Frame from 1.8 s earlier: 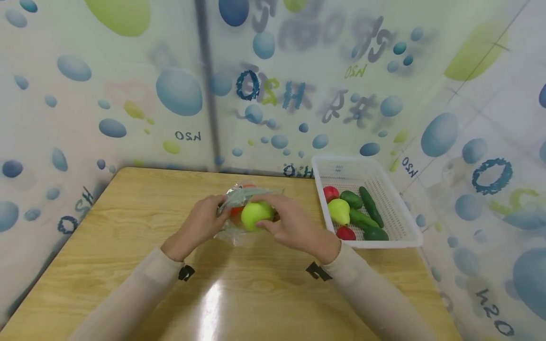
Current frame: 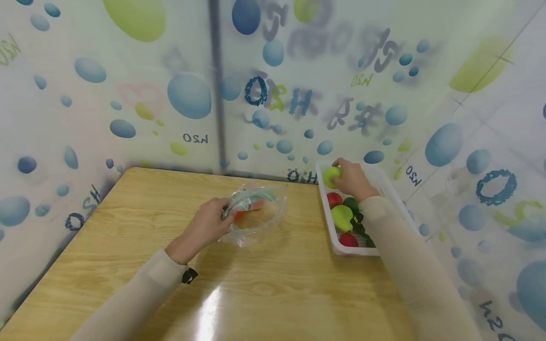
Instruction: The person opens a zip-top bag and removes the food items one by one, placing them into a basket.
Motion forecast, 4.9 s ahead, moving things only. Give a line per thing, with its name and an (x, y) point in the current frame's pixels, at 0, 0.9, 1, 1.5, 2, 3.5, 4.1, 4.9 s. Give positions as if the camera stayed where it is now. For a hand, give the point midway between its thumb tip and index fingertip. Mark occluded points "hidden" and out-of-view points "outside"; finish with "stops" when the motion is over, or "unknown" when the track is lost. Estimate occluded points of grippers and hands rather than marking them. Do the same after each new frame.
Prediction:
green apple: (333, 176) (335, 188) stops
orange-red tomato: (241, 214) (241, 214) (241, 214) (241, 214) (241, 214) (241, 214) (250, 223) (250, 225)
right hand: (328, 171) (327, 172) (326, 171) (310, 173) (270, 203) (244, 218) (243, 219) (243, 223)

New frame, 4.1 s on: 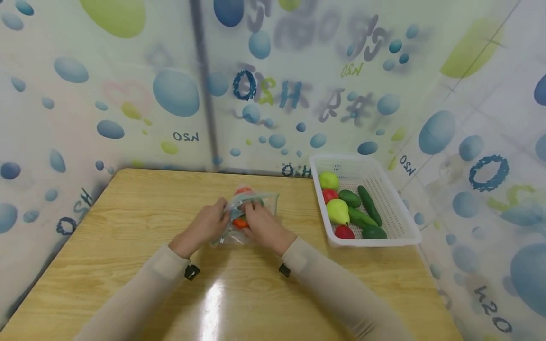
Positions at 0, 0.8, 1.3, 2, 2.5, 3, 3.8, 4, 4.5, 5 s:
orange-red tomato: (241, 221) (242, 223) (243, 223) (247, 224) (250, 221) (254, 211) (284, 185) (297, 177) (323, 166) (338, 167)
right hand: (237, 217) (237, 220) (237, 223) (237, 224) (242, 221) (247, 212) (276, 185) (290, 177) (317, 166) (334, 168)

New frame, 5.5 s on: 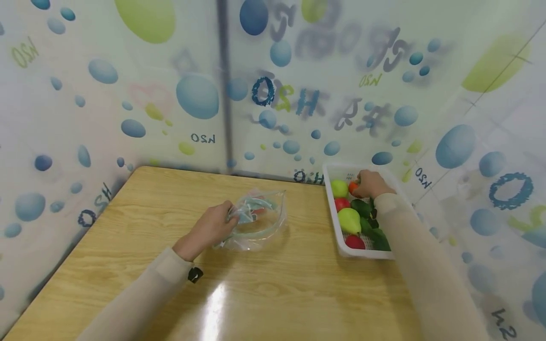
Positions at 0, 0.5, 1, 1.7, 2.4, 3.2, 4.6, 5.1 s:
clear zip-top bag: (257, 221) (257, 220) (258, 223) (256, 229) (258, 228) (255, 229) stops
orange-red tomato: (356, 188) (366, 198) stops
orange-red tomato: (258, 209) (258, 209) (258, 209) (258, 209) (258, 209) (262, 202) (259, 222) (261, 223)
left hand: (232, 217) (233, 218) (238, 214) (257, 208) (255, 210) (248, 210) (241, 218) (246, 214)
right hand: (353, 186) (348, 180) (328, 178) (272, 219) (256, 239) (260, 241) (255, 220) (258, 224)

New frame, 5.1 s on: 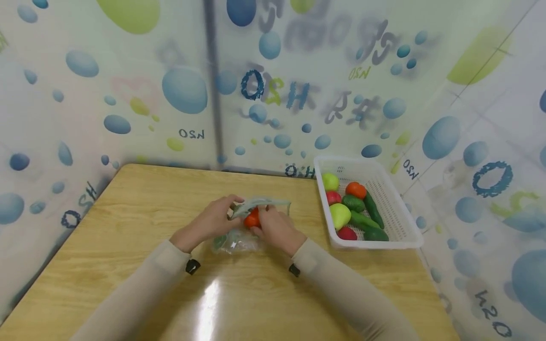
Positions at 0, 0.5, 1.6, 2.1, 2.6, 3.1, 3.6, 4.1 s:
clear zip-top bag: (244, 225) (246, 224) (247, 223) (247, 221) (250, 221) (255, 218) stops
orange-red tomato: (253, 219) (254, 221) (256, 219) (259, 212) (274, 199) (295, 186) (325, 173) (337, 170)
right hand: (250, 220) (249, 221) (249, 220) (254, 213) (269, 200) (290, 187) (319, 174) (333, 173)

